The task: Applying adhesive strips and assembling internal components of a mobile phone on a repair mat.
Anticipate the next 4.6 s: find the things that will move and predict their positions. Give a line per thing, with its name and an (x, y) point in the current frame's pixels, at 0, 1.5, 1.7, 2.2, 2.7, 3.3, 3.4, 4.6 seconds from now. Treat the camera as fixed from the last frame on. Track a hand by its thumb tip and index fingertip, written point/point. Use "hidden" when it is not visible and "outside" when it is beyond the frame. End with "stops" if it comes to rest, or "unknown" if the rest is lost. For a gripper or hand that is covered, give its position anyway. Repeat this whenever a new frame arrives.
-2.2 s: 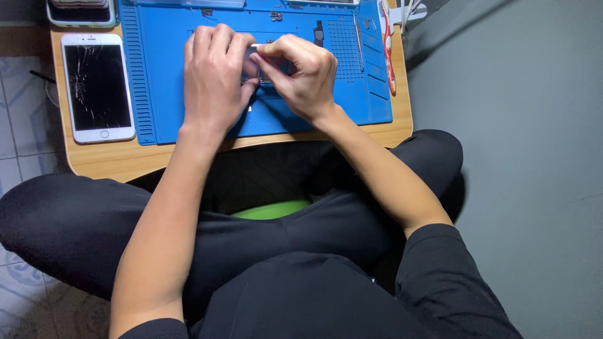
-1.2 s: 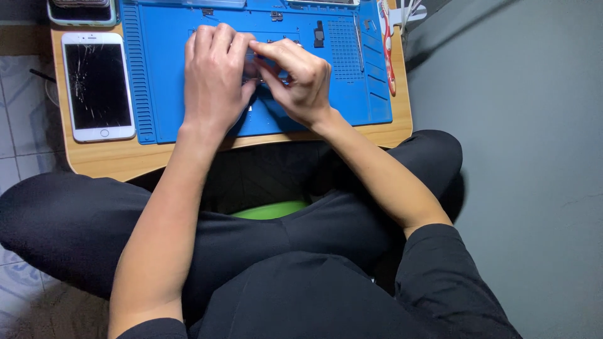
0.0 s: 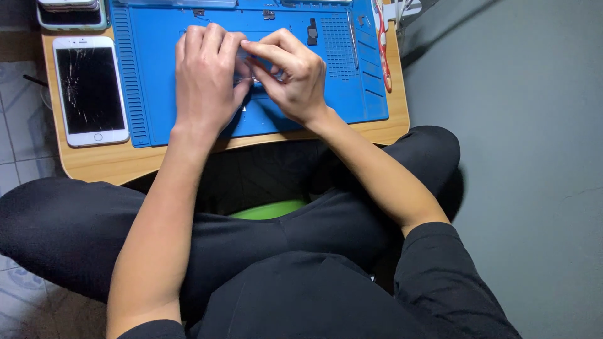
small blue screwdriver: hidden hidden (253, 60) (255, 54) (260, 53) (264, 54) (264, 52) (257, 54)
left hand: (243, 71)/(240, 44) (242, 74)/(240, 45) (243, 75)/(240, 44) (244, 75)/(239, 45) (242, 74)/(240, 43) (232, 66)/(247, 30) (226, 59)/(246, 27) (232, 54)/(244, 37)
right hand: (249, 59)/(244, 45) (255, 60)/(250, 46) (253, 60)/(247, 42) (256, 57)/(251, 39) (260, 54)/(257, 34) (265, 49)/(262, 32) (265, 49)/(261, 32) (258, 53)/(254, 37)

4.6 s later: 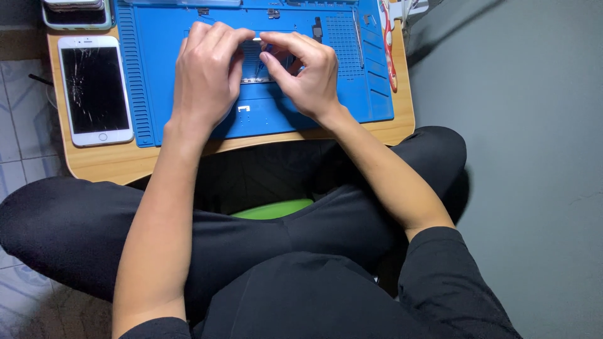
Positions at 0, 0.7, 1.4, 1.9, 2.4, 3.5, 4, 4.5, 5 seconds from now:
open phone housing with silver interior: (250, 62) (249, 62) (247, 63) (249, 62) (249, 63) (249, 63) (248, 63) (241, 65) (240, 73)
small blue screwdriver: (263, 54) (260, 54) (256, 53) (259, 50) (268, 49) (265, 50) (269, 47) (281, 43) (283, 42)
left hand: (238, 53)/(250, 35) (239, 52)/(251, 36) (240, 51)/(250, 36) (239, 51)/(250, 34) (238, 54)/(246, 36) (239, 53)/(247, 39) (240, 51)/(246, 38) (232, 41)/(240, 37) (233, 45)/(237, 46)
right hand: (264, 52)/(260, 36) (258, 52)/(261, 39) (254, 56)/(257, 42) (257, 53)/(255, 36) (266, 52)/(266, 35) (264, 54)/(263, 38) (268, 51)/(269, 32) (278, 43)/(282, 23) (282, 40)/(287, 18)

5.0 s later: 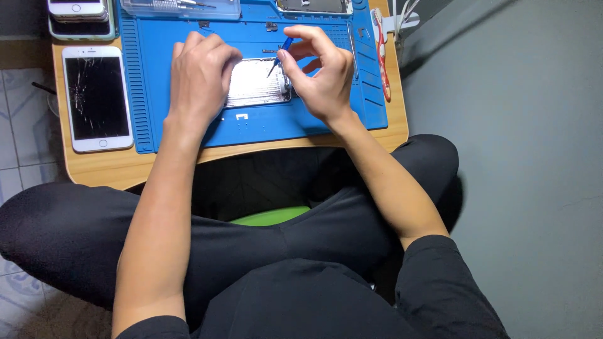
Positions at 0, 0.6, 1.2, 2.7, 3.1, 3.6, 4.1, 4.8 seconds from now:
small blue screwdriver: (282, 54) (289, 47) (289, 47) (293, 43) (297, 36) (293, 28) (291, 31) (296, 29)
left hand: (234, 56)/(237, 58) (263, 81)/(261, 70) (268, 71)/(264, 70) (263, 72)/(258, 75) (265, 72)/(260, 77) (267, 69)/(267, 69) (267, 67)/(264, 66) (266, 67)/(260, 67)
right hand: (281, 52)/(286, 31) (290, 44)/(299, 22) (289, 44)/(299, 21) (296, 41)/(308, 23) (299, 37)/(309, 40) (297, 39)/(306, 41) (295, 42)/(303, 26) (298, 40)/(304, 13)

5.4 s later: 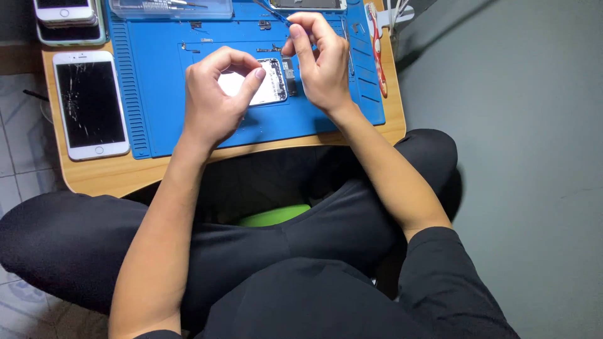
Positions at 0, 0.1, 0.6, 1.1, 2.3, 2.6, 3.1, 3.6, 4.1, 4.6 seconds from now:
small blue screwdriver: (281, 18) (267, 6) outside outside outside stops
curved metal tweezers: (350, 51) (350, 51) (350, 51) (350, 51) (350, 51) (352, 53) (355, 56) (334, 33) outside (346, 7)
right hand: (293, 28)/(286, 22) (282, 18)/(277, 15) outside outside (340, 38)/(343, 31) (348, 45)/(344, 42) (351, 37)/(342, 43) (343, 30)/(343, 13) (349, 3)/outside (345, 9)/(326, 12)

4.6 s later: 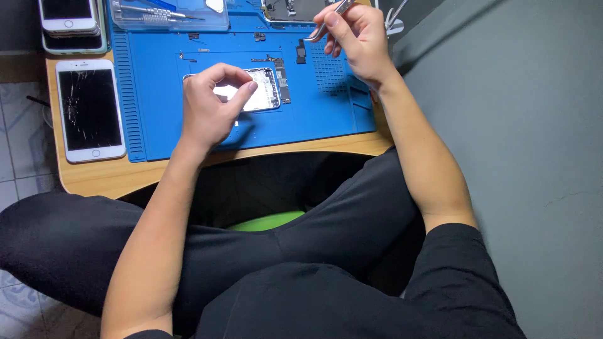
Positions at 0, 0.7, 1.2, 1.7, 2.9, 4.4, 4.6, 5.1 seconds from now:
curved metal tweezers: (331, 18) (304, 46) (300, 48) (300, 48) (298, 51) (303, 57) (304, 58) (302, 63)
left hand: (255, 81)/(253, 82) (267, 89)/(261, 90) (268, 89)/(261, 92) (268, 89)/(260, 90) (269, 90)/(261, 91) (264, 88)/(263, 89) (263, 87)/(262, 86) (268, 91)/(261, 84)
right hand: (331, 20)/(315, 23) (291, 61)/(291, 52) (285, 66)/(288, 56) (283, 65)/(286, 54) (281, 66)/(286, 55) (281, 70)/(283, 68) (283, 69)/(279, 68) (281, 75)/(279, 75)

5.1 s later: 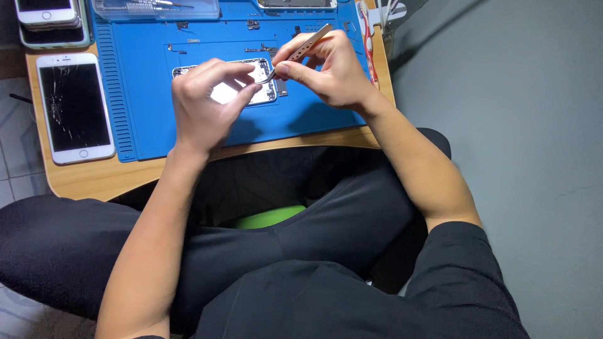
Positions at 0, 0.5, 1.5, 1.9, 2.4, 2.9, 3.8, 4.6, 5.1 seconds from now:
curved metal tweezers: (298, 53) (292, 77) (284, 86) stops
left hand: (263, 83)/(255, 76) (248, 75)/(249, 74) (247, 82)/(249, 81) stops
right hand: (276, 66)/(274, 66) (266, 81)/(267, 78) (262, 88)/(262, 86) stops

